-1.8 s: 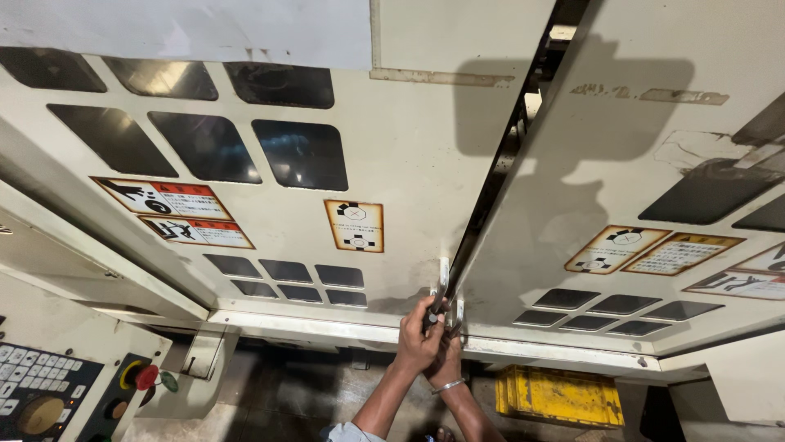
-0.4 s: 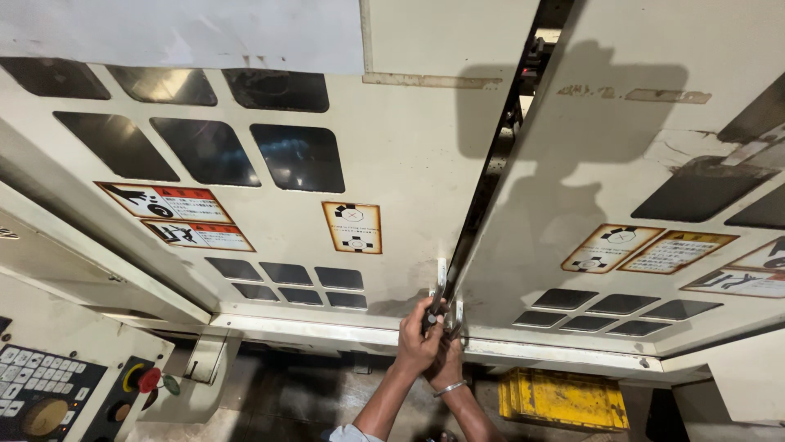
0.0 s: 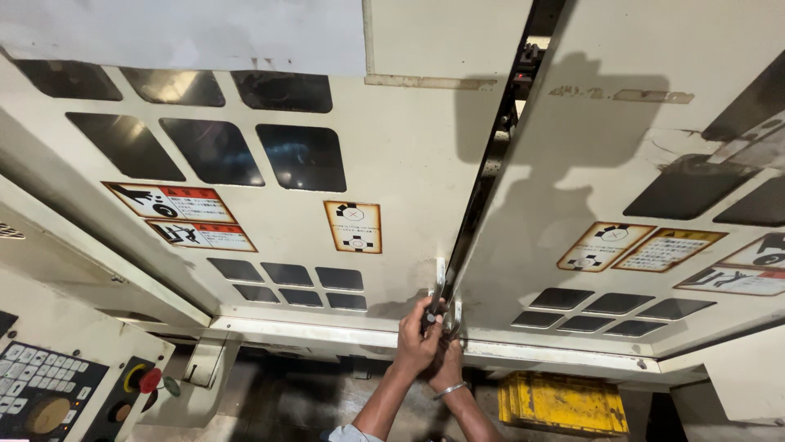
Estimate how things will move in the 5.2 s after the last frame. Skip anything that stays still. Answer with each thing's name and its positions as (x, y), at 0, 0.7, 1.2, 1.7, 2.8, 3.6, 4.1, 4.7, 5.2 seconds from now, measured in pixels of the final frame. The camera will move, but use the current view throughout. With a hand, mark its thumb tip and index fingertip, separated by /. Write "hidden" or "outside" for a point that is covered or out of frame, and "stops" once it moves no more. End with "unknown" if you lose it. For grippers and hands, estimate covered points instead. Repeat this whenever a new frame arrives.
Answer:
left sliding machine door: (297, 199) (291, 200) (293, 207) (289, 220) (229, 299) (227, 323) (297, 425) (326, 415) (342, 394)
right sliding machine door: (619, 204) (617, 208) (627, 219) (632, 243) (710, 347) hidden hidden hidden hidden
steel rod blank: (430, 318) (422, 318) (422, 340) (433, 348) (265, 322) (296, 349) hidden hidden hidden
steel rod blank: hidden (429, 358) (428, 360) (434, 368) (630, 369) (488, 421) (497, 304) (506, 172) (521, 162)
left hand: (439, 316)/(439, 299) (440, 317)/(439, 306) (455, 324)/(450, 327) (463, 326)/(438, 332) (231, 299)/(250, 304) (256, 349)/(293, 341) (364, 395)/(366, 398) (365, 381)/(369, 378) (382, 384)/(381, 372)
right hand: (413, 347)/(417, 325) (433, 356)/(434, 324) (431, 352)/(432, 330) (430, 348)/(433, 327) (623, 358)/(648, 343) (490, 411)/(473, 396) (471, 168)/(464, 169) (525, 175)/(540, 167) (501, 208)/(507, 195)

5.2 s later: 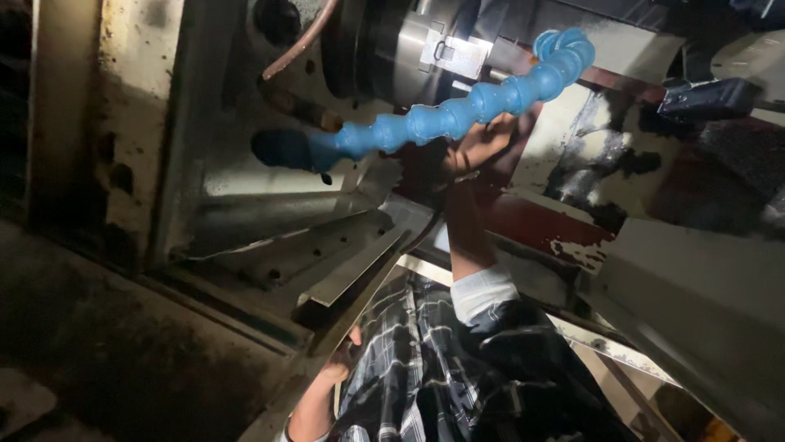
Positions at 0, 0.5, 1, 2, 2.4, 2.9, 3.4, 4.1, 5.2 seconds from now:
left sliding machine door: (276, 393) (200, 430) (236, 357) stops
steel rod blank: hidden (307, 369) (464, 396) (713, 380) (711, 387) (702, 153) (701, 112) (720, 111) (646, 162)
machined steel rod: hidden (469, 151) (472, 391) hidden hidden hidden hidden hidden (611, 316)
machined steel rod: hidden hidden hidden (716, 145) (694, 128) hidden hidden hidden (573, 348)
left hand: (341, 371)/(348, 355) (298, 369)/(322, 349) (484, 396)/(454, 364) (656, 175)/(656, 157) (676, 120)/(664, 127) (616, 293)/(605, 287) (619, 274)/(606, 260) (616, 287)/(613, 272) (565, 339)/(567, 334)
right hand: (501, 131)/(511, 109) (457, 142)/(466, 128) (473, 390)/(466, 376) (683, 375)/(697, 357) (690, 391)/(744, 356) (665, 175)/(649, 139) (662, 145)/(676, 130) (710, 129)/(706, 106) (605, 362)/(614, 327)

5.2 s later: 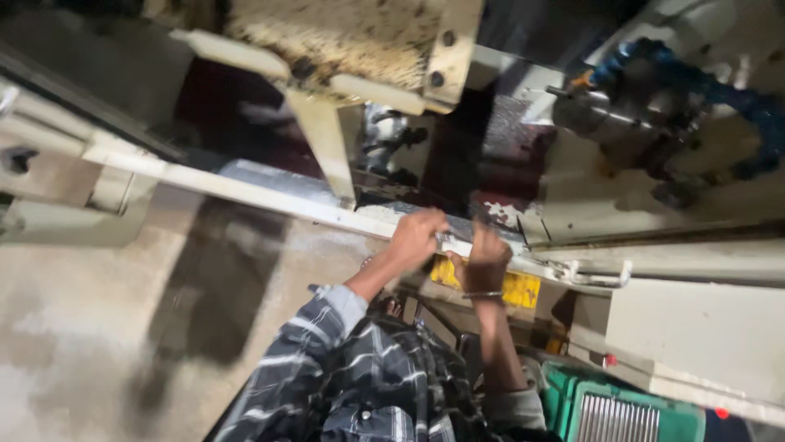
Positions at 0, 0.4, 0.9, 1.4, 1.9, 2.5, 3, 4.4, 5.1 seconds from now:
left sliding machine door: (31, 110) (31, 110) (31, 110) (87, 142) (235, 122) (262, 91) (381, 235) stops
right sliding machine door: (687, 260) (687, 260) (659, 270) (638, 278) (733, 313) (590, 229) (529, 211) stops
machined steel rod: (478, 219) hidden hidden hidden (611, 323) (439, 239) (438, 296) (528, 409) outside
machined steel rod: (442, 238) (214, 256) (103, 272) (38, 165) (247, 189) (345, 221) (344, 288) (525, 404) outside
small metal snap gauge: hidden hidden hidden hidden hidden hidden hidden (525, 385) (518, 359)
left hand: (437, 231)/(440, 227) (209, 267)/(170, 247) (101, 278)/(53, 265) (57, 142)/(44, 123) (257, 160)/(269, 147) (365, 212)/(368, 200) (348, 256)/(354, 263) (521, 368)/(517, 347) (519, 356)/(518, 345)
right hand: (459, 255)/(478, 227) (446, 277)/(439, 266) (477, 263)/(473, 255) (670, 285)/(663, 274) (618, 315)/(600, 304) (428, 239)/(419, 233) (418, 296)/(424, 289) (521, 409)/(518, 400) outside

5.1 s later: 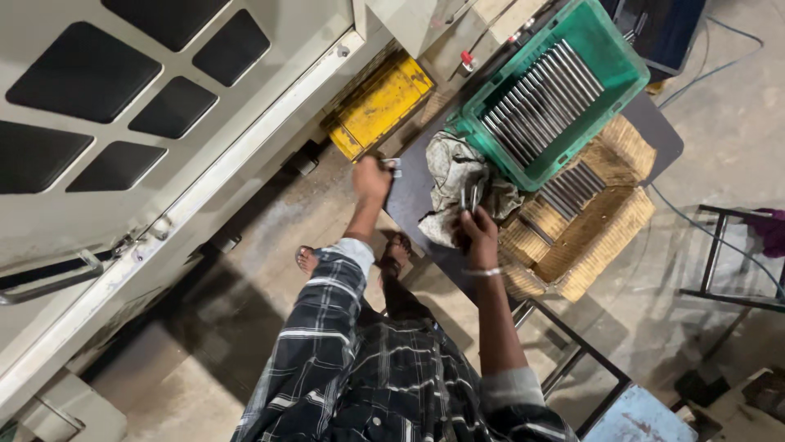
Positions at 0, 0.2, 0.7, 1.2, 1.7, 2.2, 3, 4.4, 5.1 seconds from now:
machined steel rod: (475, 199) (464, 237) (413, 277) (403, 293) (398, 294) (402, 293) (442, 280) (423, 283) (486, 240)
machined steel rod: (466, 199) (453, 242) (407, 284) (413, 302) (408, 305) (414, 305) (435, 281) (426, 272) (480, 240)
small metal snap gauge: (390, 166) (396, 175) (395, 274) (392, 283) (384, 288) (394, 282) (394, 263) (410, 273) (413, 181)
left hand: (392, 161)/(383, 154) (386, 165)/(386, 169) (403, 243)/(409, 239) (397, 263)/(398, 251) (388, 257)/(392, 251) (398, 262)/(396, 249) (399, 240)/(403, 236) (422, 247)/(423, 242) (422, 178)/(416, 167)
right hand: (464, 213)/(460, 216) (457, 236)/(453, 247) (406, 287)/(406, 290) (394, 299)/(397, 295) (388, 303)/(391, 304) (390, 295)/(397, 295) (435, 301)/(432, 296) (409, 280)/(408, 293) (479, 238)/(471, 227)

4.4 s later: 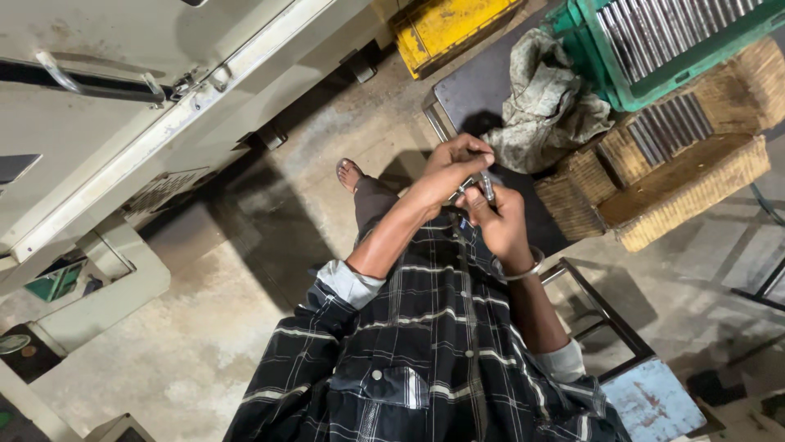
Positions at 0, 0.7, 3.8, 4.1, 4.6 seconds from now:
machined steel rod: (481, 196) (563, 169) hidden hidden hidden
machined steel rod: (487, 185) (555, 168) hidden hidden hidden
small metal snap gauge: (467, 184) (489, 96) hidden hidden hidden
dirty white rag: (543, 104) (543, 104) (543, 104) (543, 104) (557, 116)
left hand: (489, 159)/(489, 155) (499, 91)/(495, 77) (268, 205)/(275, 199) (263, 201)/(271, 196) (262, 201)/(270, 196)
right hand: (467, 189)/(460, 204) (556, 166)/(550, 151) (570, 86)/(584, 86) (601, 61)/(619, 60) (496, 148)/(526, 129)

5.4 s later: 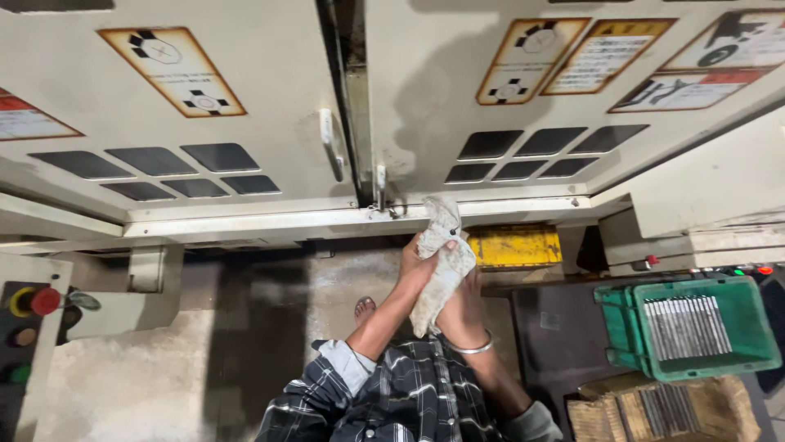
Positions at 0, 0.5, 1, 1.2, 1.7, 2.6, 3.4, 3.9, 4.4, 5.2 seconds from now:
dirty white rag: (439, 264) (413, 244) (430, 245) (447, 257) (458, 283) (341, 247) (400, 248) (405, 266) (447, 284) (562, 318)
left hand: (454, 243)/(447, 232) (421, 229)/(415, 218) (434, 230)/(427, 217) (445, 238)/(440, 229) (455, 251)/(463, 250) (321, 227)/(325, 224) (397, 231)/(385, 208) (413, 243)/(402, 240) (446, 249)/(466, 258) (347, 228)/(346, 214)
right hand: (423, 283)/(436, 250) (470, 271)/(477, 254) (446, 251)/(427, 245) (449, 262)/(440, 257) (506, 241)/(508, 221) (416, 258)/(414, 248) (447, 255)/(427, 207) (419, 264)/(421, 255) (446, 286)/(449, 257) (444, 264)/(456, 241)

